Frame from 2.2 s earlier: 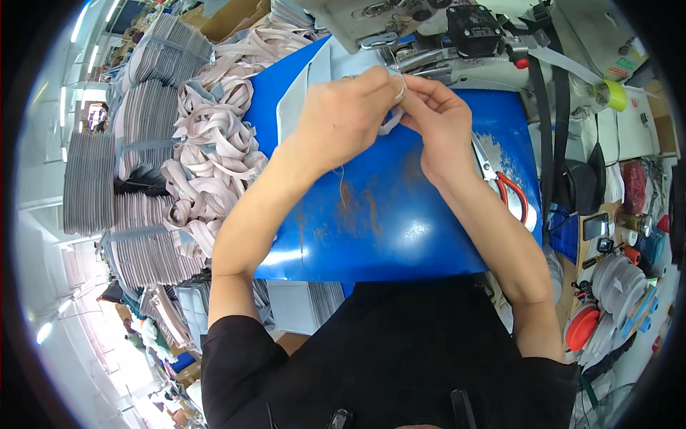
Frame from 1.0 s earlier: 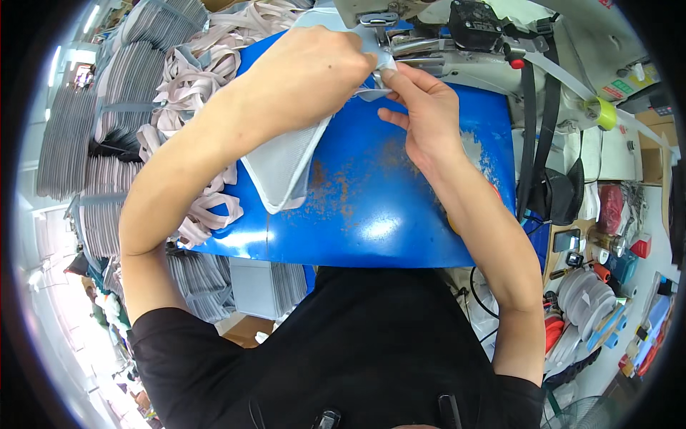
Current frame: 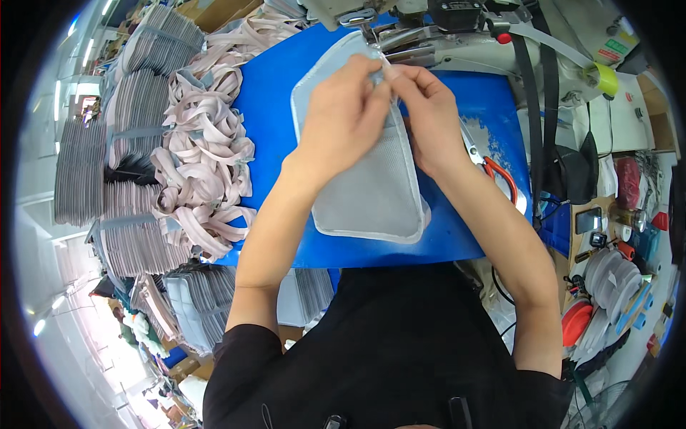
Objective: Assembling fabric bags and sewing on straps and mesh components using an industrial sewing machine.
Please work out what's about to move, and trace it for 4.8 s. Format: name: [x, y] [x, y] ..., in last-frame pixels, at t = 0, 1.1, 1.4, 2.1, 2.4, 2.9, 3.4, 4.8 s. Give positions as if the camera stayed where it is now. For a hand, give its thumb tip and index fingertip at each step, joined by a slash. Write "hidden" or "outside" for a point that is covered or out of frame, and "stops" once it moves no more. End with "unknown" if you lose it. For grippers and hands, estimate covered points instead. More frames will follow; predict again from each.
pink and grey-blue fabric bag with mesh pocket: [362, 159] [361, 140] [363, 144] [365, 127] [346, 123] [331, 130] [325, 114] [290, 123]
left hand: [381, 91]/[376, 72] [319, 146]/[315, 116] [359, 95]/[380, 68] [320, 95]/[312, 63] [297, 138]/[278, 111] [268, 133]/[257, 102] [258, 110]/[249, 84] [263, 158]/[259, 144]
right hand: [393, 75]/[391, 70] [383, 97]/[369, 78] [383, 93]/[371, 72] [389, 70]/[370, 64] [446, 59]/[427, 64] [387, 84]/[389, 69] [391, 93]/[373, 70] [586, 47]/[600, 12]

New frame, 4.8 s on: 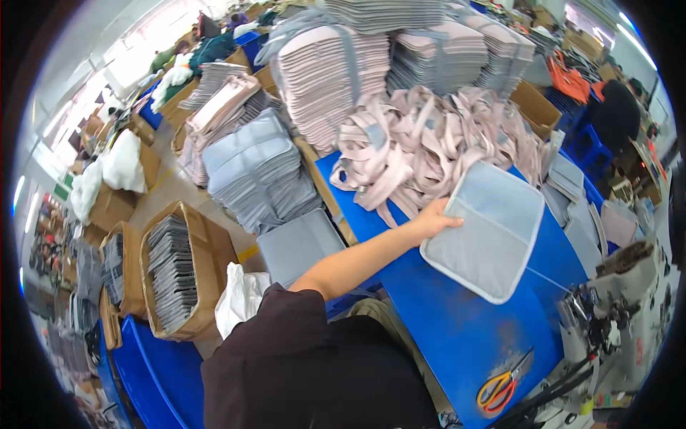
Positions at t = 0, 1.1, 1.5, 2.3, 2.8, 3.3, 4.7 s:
pink and grey-blue fabric bag with mesh pocket: [488, 231] [468, 213] [449, 318] [452, 308] stops
scissors with red and yellow handles: [504, 386] [504, 337] [518, 364] [512, 373] stops
plain grey-blue fabric panel: [298, 247] [298, 247] [298, 247] [298, 247] [298, 247] [299, 241] [434, 340]
left hand: [464, 222]/[468, 210] [451, 241]/[461, 221] [447, 332]/[460, 315] [461, 321]/[490, 291] [340, 201]/[343, 195] [302, 265]/[310, 246] [459, 260]/[450, 265]
right hand: [604, 386]/[623, 381] [493, 341]/[517, 333] [515, 373]/[532, 360] [486, 342]/[494, 337] [519, 369]/[521, 365] [528, 346]/[527, 341] [489, 316]/[487, 327]

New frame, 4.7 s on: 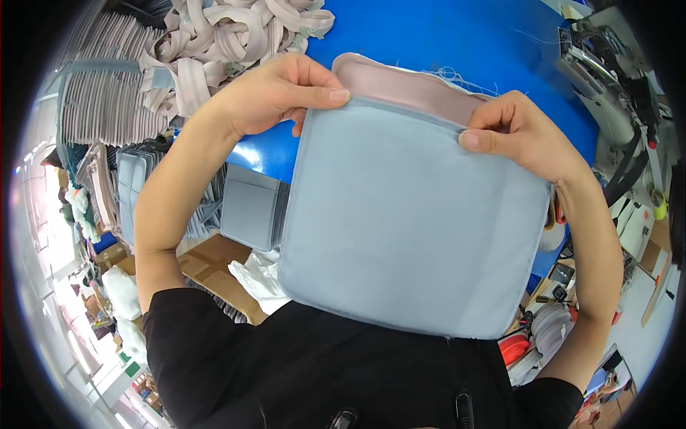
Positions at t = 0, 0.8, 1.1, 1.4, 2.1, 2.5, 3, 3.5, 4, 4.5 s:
pink and grey-blue fabric bag with mesh pocket: [413, 94] [440, 139] [454, 183] [465, 181] hidden hidden hidden hidden [444, 131] [550, 107]
plain grey-blue fabric panel: [413, 214] [408, 206] [410, 223] [416, 221] [484, 105] [477, 85] [473, 86] [481, 68] [477, 57] [547, 16]
left hand: [345, 97]/[346, 112] [341, 136]/[331, 130] [356, 187]/[328, 184] [360, 176]/[332, 179] [536, 5]/outside outside outside outside/[557, 1] outside [543, 77]/[568, 73]
right hand: [462, 142]/[474, 155] [495, 175]/[502, 166] [504, 212]/[534, 212] [507, 210]/[544, 213] [553, 123]/[540, 125] [565, 95]/[547, 96] [563, 94]/[544, 95] [572, 78]/[554, 75] [572, 71]/[553, 64] [553, 107]/[555, 102]

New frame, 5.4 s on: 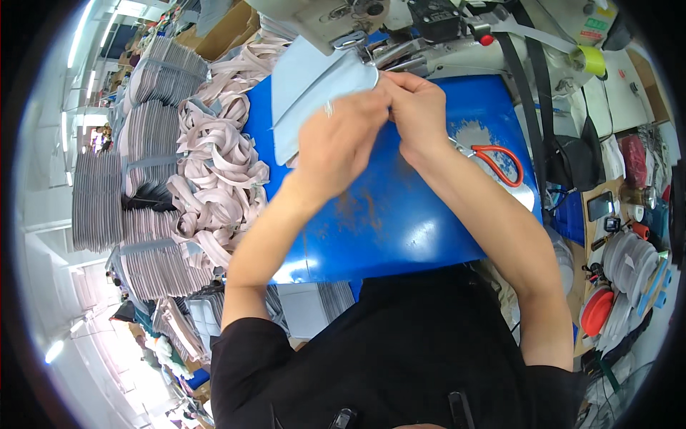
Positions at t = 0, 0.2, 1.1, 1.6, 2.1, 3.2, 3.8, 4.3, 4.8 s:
pink and grey-blue fabric bag with mesh pocket: [294, 162] [351, 109] [322, 116] [330, 143] [331, 142] [405, 185] [375, 122] [356, 112] [325, 155]
plain grey-blue fabric panel: [313, 86] [309, 83] [295, 87] [341, 69] [348, 69] [330, 131] [298, 95] [304, 102] [345, 76]
left hand: [376, 116]/[381, 113] [361, 121]/[341, 85] [347, 158]/[346, 154] [310, 86]/[344, 61] [293, 103]/[326, 82] [391, 173]/[400, 161] [365, 105]/[374, 90] [346, 142]/[354, 109] [312, 102]/[355, 66]
right hand: [373, 78]/[372, 80] [369, 74]/[370, 79] [371, 79]/[370, 87] [376, 98]/[369, 89] [374, 90]/[371, 82] [411, 165]/[404, 148] [377, 90]/[371, 85] [366, 84]/[373, 82] [375, 104]/[368, 88]

